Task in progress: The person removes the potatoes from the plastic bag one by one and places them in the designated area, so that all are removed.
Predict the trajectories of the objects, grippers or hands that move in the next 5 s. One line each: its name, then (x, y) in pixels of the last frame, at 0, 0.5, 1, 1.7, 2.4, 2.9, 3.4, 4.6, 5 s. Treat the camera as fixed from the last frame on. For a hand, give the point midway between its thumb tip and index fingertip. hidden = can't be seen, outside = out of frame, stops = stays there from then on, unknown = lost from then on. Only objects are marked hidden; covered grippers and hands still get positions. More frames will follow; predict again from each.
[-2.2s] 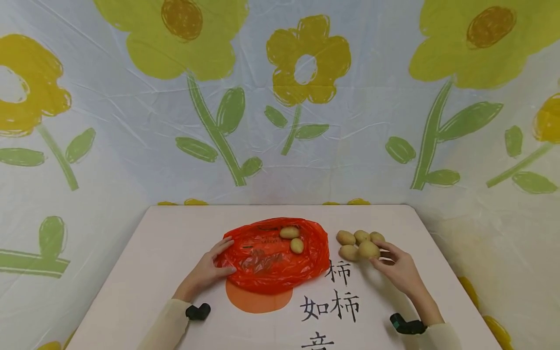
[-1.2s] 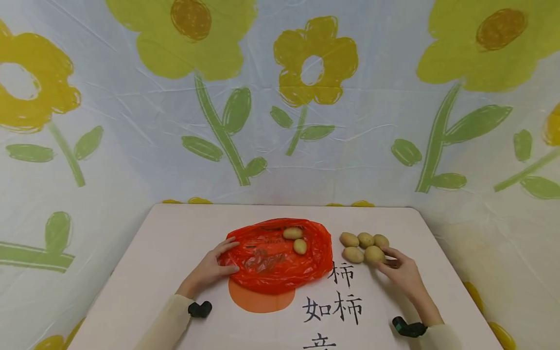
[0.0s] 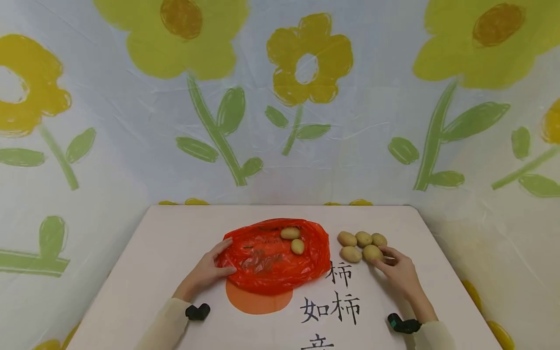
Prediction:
right hand: (378, 255) (376, 256) (376, 255) (384, 244) (367, 228) (335, 226) (305, 227) (292, 232) (289, 230)

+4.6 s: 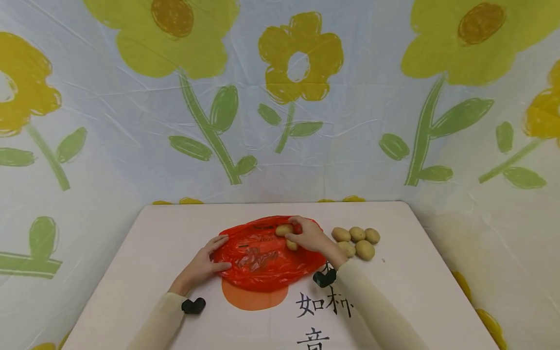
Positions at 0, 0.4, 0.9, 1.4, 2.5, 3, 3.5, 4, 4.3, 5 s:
oblong yellow potato: (284, 230) (284, 231) (280, 233) (275, 234) (266, 238) (265, 237) (266, 230) (270, 228) (274, 228) (284, 232)
right hand: (287, 229) (284, 227) (280, 228) (276, 234) (266, 238) (265, 238) (267, 231) (271, 228) (275, 228) (285, 233)

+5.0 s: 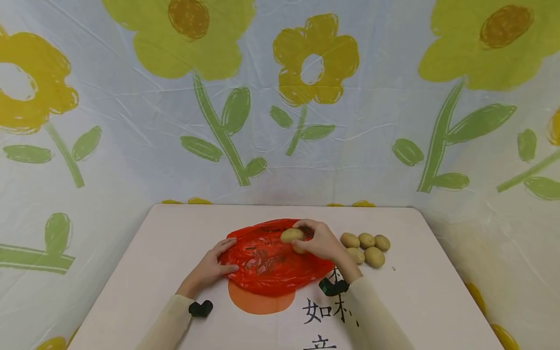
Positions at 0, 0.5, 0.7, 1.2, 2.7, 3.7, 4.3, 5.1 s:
oblong yellow potato: (292, 235) (308, 241) (312, 243) (325, 244) (384, 248) (397, 254) (398, 259) (393, 259)
right hand: (294, 237) (311, 244) (315, 246) (328, 245) (388, 248) (404, 255) (403, 260) (400, 260)

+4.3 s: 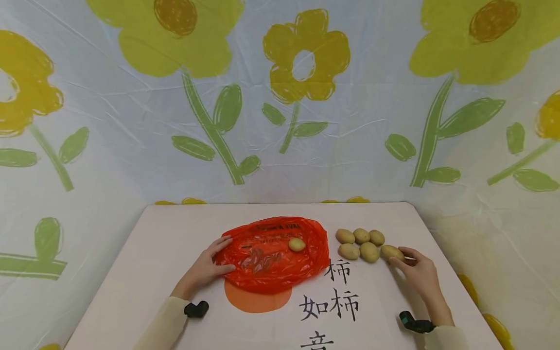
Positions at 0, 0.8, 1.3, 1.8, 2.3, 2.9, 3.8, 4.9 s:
right hand: (397, 255) (394, 255) (398, 251) (395, 246) (387, 235) (366, 222) (318, 217) (289, 226)

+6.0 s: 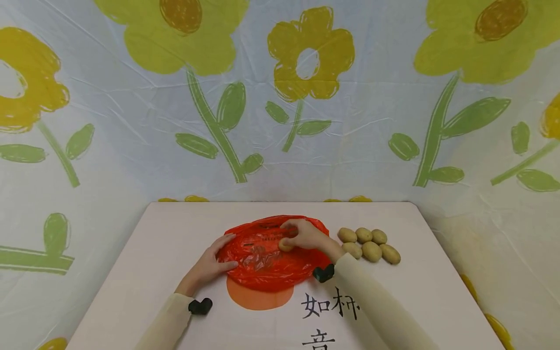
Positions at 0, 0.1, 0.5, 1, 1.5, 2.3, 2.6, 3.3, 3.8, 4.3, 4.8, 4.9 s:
small yellow potato: (287, 244) (285, 244) (284, 243) (284, 243) (284, 243) (283, 241) (286, 241) (308, 246) (326, 243) (344, 245) (350, 253) (352, 257)
right hand: (283, 237) (281, 238) (278, 239) (281, 244) (282, 245) (282, 243) (284, 243) (308, 247) (326, 244) (345, 246) (351, 256) (353, 259)

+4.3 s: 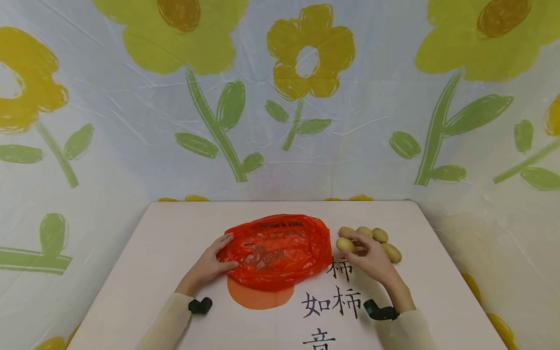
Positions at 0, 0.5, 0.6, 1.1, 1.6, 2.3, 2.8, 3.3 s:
small yellow potato: (345, 245) (351, 253) (352, 257) (355, 265) stops
right hand: (345, 245) (352, 256) (354, 259) (356, 265) stops

